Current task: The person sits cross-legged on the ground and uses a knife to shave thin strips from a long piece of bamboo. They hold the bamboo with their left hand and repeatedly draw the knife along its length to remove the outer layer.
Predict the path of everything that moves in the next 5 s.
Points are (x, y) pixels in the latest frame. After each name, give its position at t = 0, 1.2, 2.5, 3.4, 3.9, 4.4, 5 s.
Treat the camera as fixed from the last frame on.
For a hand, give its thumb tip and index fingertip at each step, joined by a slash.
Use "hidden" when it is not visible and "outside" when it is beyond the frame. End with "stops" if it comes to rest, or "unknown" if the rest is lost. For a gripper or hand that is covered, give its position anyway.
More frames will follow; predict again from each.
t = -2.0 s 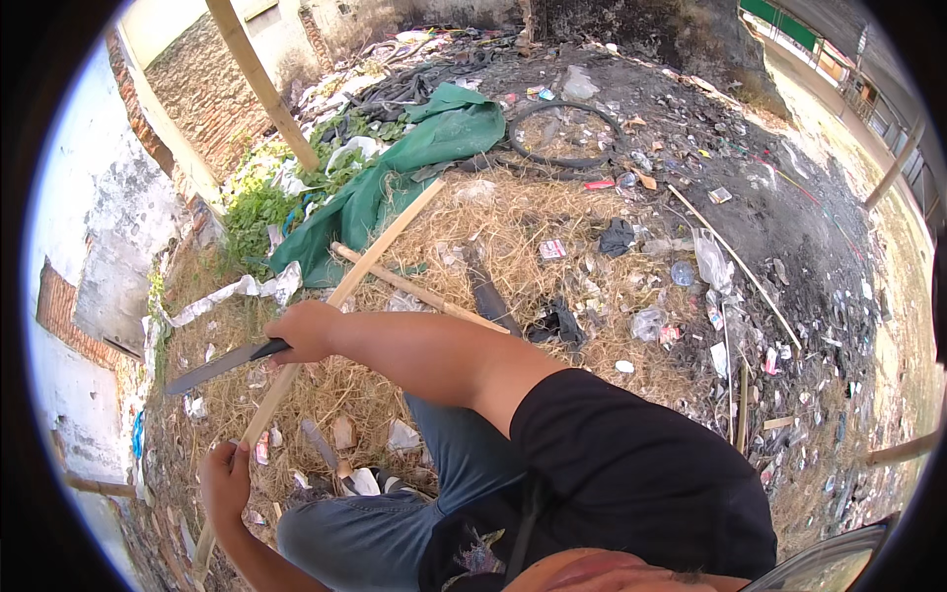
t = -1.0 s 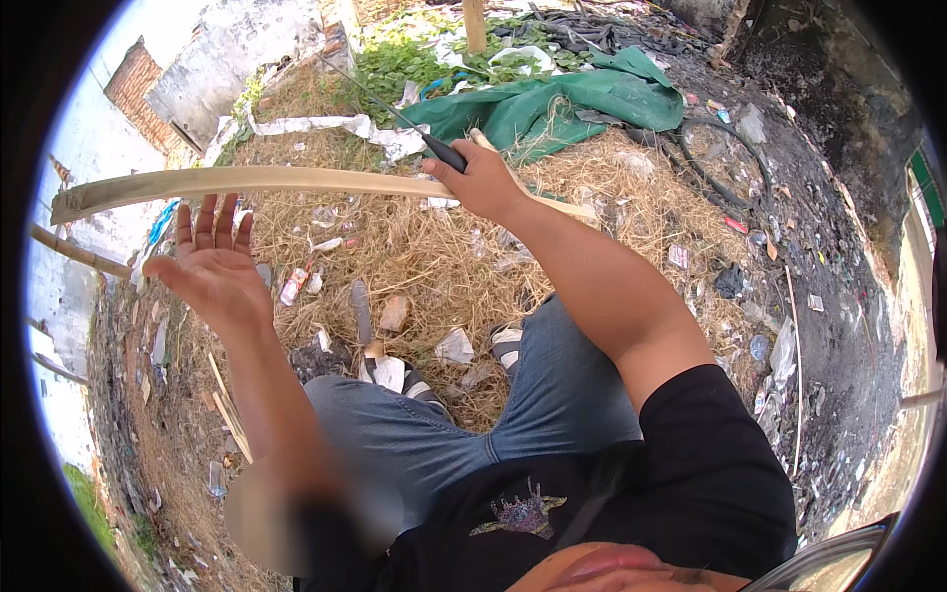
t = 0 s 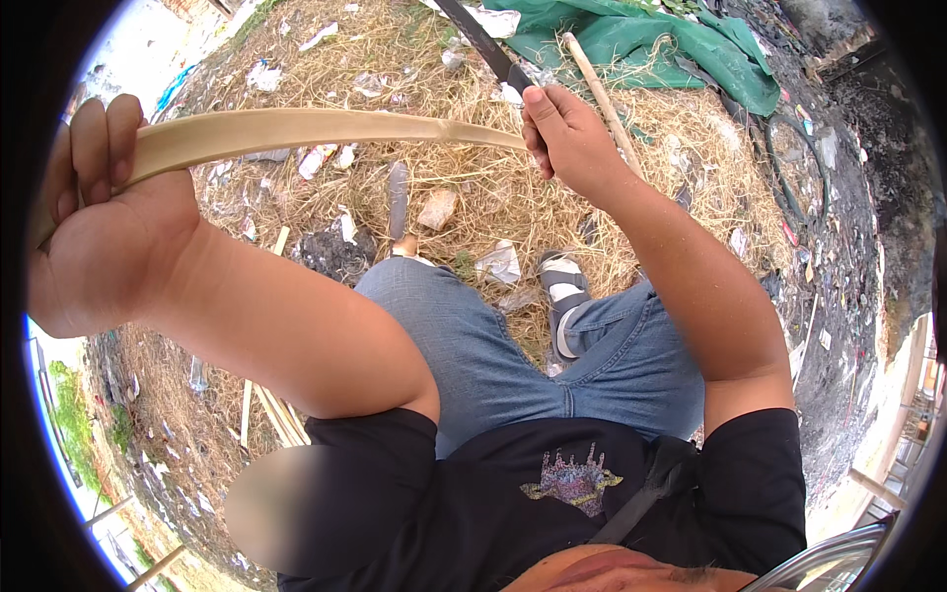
black-handled knife: (481, 41) (488, 149) (448, 144) (505, 159) (508, 149) (460, 113) (468, 98)
long flat bamboo strip: (333, 126) (335, 113) (343, 119) (358, 115) (397, 102) (399, 86) (402, 62)
right hand: (526, 92)/(527, 123) (495, 171)/(498, 192) (468, 173)/(476, 190) (502, 183)/(500, 205) (507, 167)/(502, 192) (481, 154)/(465, 160) (487, 150)/(476, 154)

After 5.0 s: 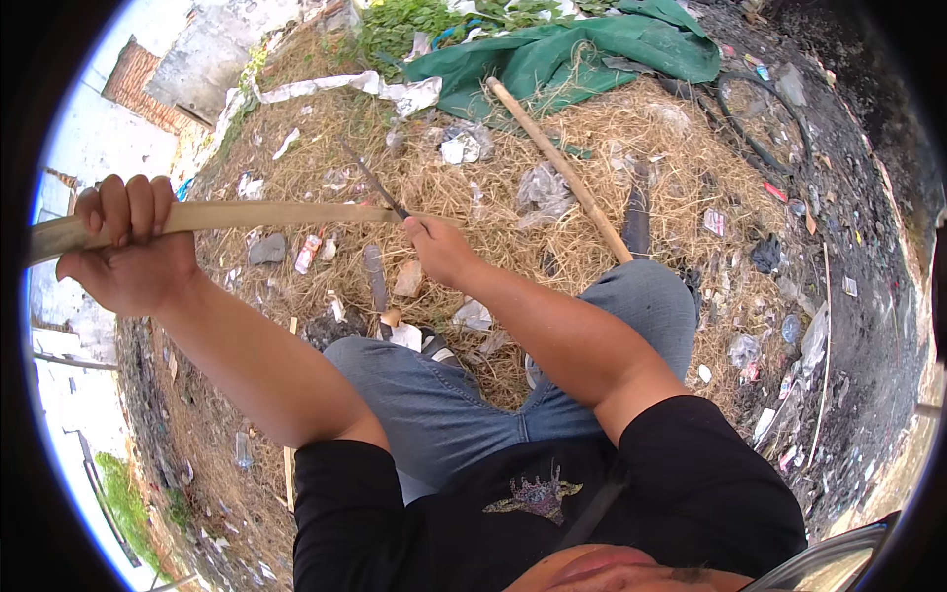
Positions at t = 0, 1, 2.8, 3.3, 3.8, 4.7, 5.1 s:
black-handled knife: (379, 186) (351, 204) (351, 191) (383, 229) (353, 220) (366, 230) (356, 228)
long flat bamboo strip: (266, 213) (235, 251) hidden (264, 239) (283, 235) (264, 237) (266, 238)
left hand: (52, 280)/(99, 221) (71, 333)/(104, 278) unknown
right hand: (404, 225)/(404, 229) (397, 246)/(405, 262) (395, 233)/(400, 249) (392, 250)/(402, 262) (383, 248)/(391, 261) (387, 253)/(395, 266) (378, 253)/(386, 266)

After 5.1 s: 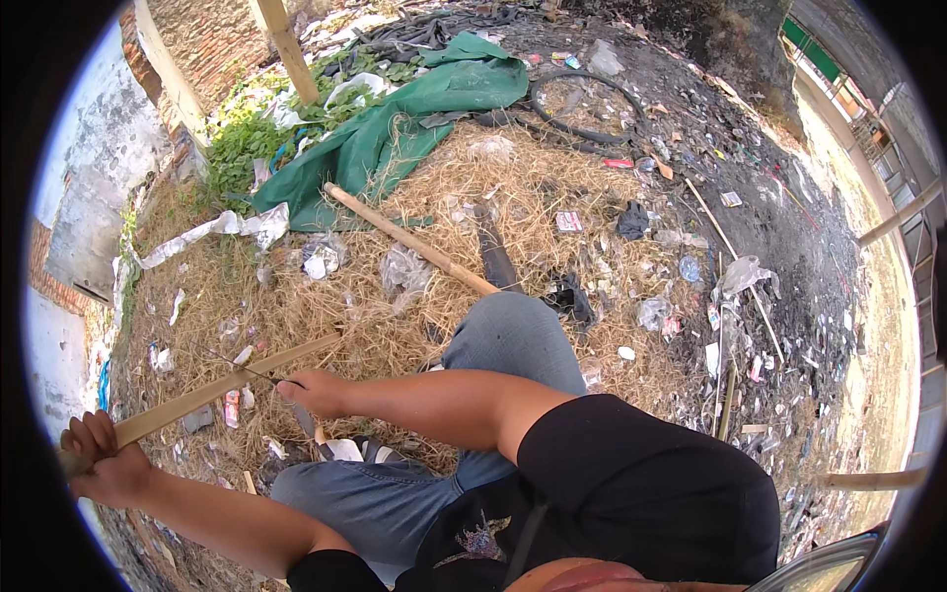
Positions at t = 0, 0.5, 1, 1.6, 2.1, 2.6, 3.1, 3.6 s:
black-handled knife: (254, 371) (257, 370) (257, 373) (259, 370) (285, 368) (247, 367) (241, 371) (232, 377)

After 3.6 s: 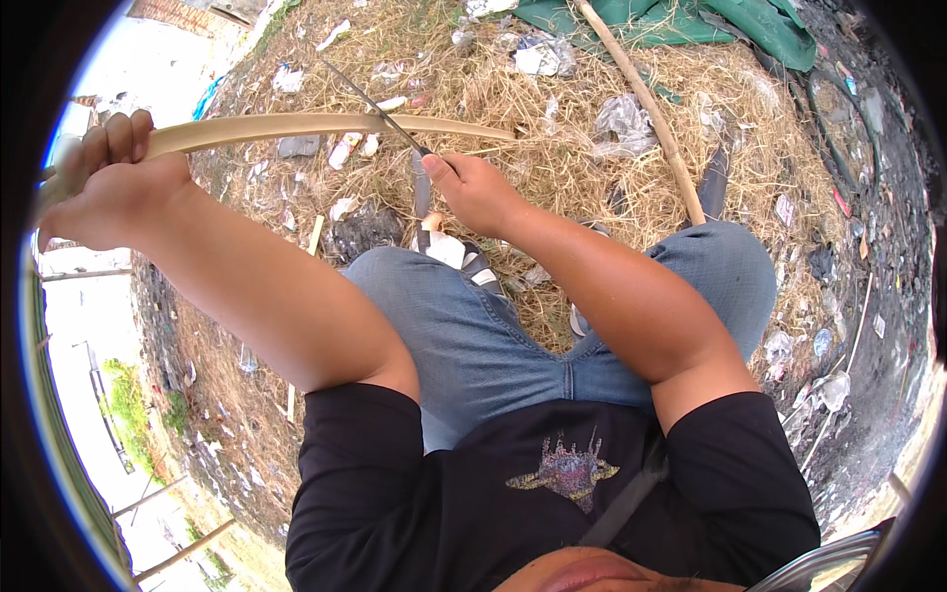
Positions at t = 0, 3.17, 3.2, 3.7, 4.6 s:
black-handled knife: (382, 114) (461, 134) (455, 130) outside (813, 52)
long flat bamboo strip: (274, 124) (303, 111) (300, 110) (331, 41) (776, 12)
right hand: (425, 161)/(434, 176) (468, 150)/(479, 172) (463, 148)/(475, 167) (409, 120)/(437, 76) (720, 15)/(730, 47)

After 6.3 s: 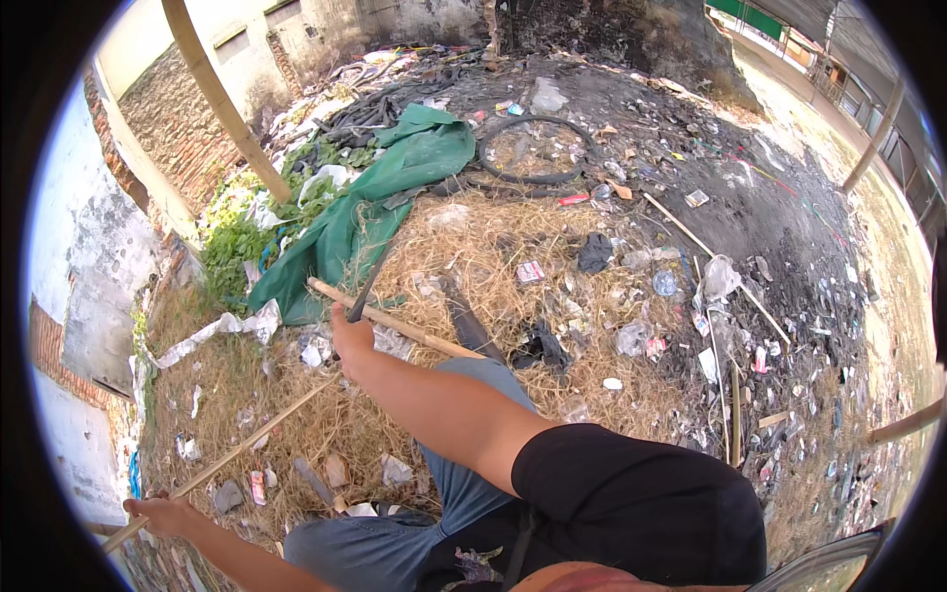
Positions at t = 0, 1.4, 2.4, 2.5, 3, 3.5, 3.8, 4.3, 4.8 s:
black-handled knife: (367, 287) (244, 426) (274, 423) (265, 427) (272, 435) (271, 435) (282, 429) (266, 433) (314, 412)
long flat bamboo strip: (237, 450) (201, 472) (209, 466) (208, 463) (210, 470) (211, 472) (212, 471) (209, 466) (207, 464)
right hand: (334, 302)/(343, 327) (280, 448)/(294, 447) (297, 437)/(312, 440) (296, 450)/(313, 451) (298, 451)/(314, 451) (299, 456)/(315, 452) (303, 446)/(321, 445) (301, 454)/(321, 451) (328, 435)/(345, 434)

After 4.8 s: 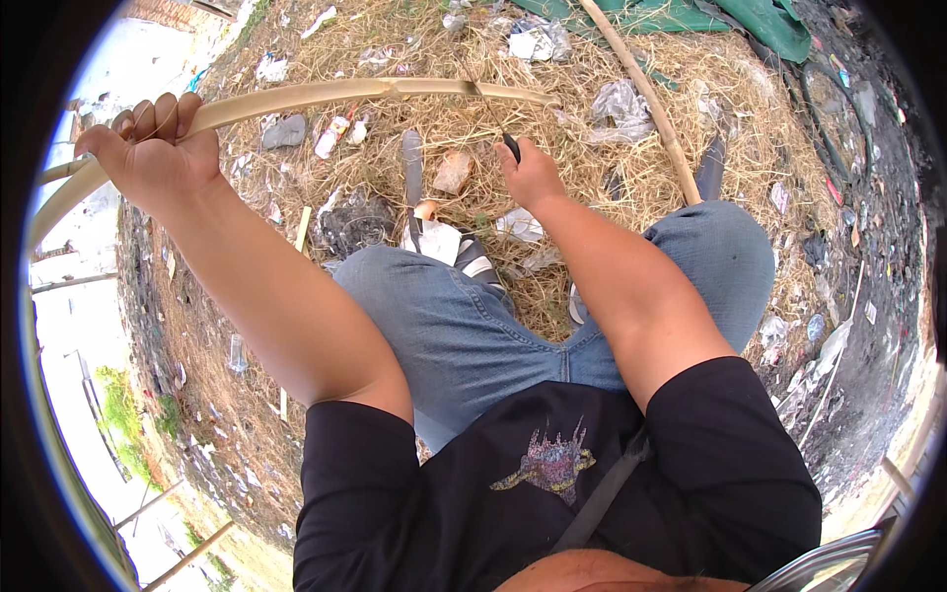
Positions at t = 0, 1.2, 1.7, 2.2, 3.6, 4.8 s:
black-handled knife: (488, 107) (499, 114) (526, 109) (402, 11) (601, 2) outside
long flat bamboo strip: (289, 96) (292, 107) (289, 106) (328, 87) (675, 88) outside
shorter thin bamboo strip: hidden hidden hidden hidden (302, 353) (360, 75)
left hand: (74, 148)/(132, 130) (85, 162)/(137, 146) (76, 168)/(135, 143) unknown
right hand: (487, 144)/(503, 155) (489, 136)/(503, 153) (521, 136)/(523, 159) (429, 115)/(467, 83) (629, 52)/(628, 36) (605, 5)/(638, 16)

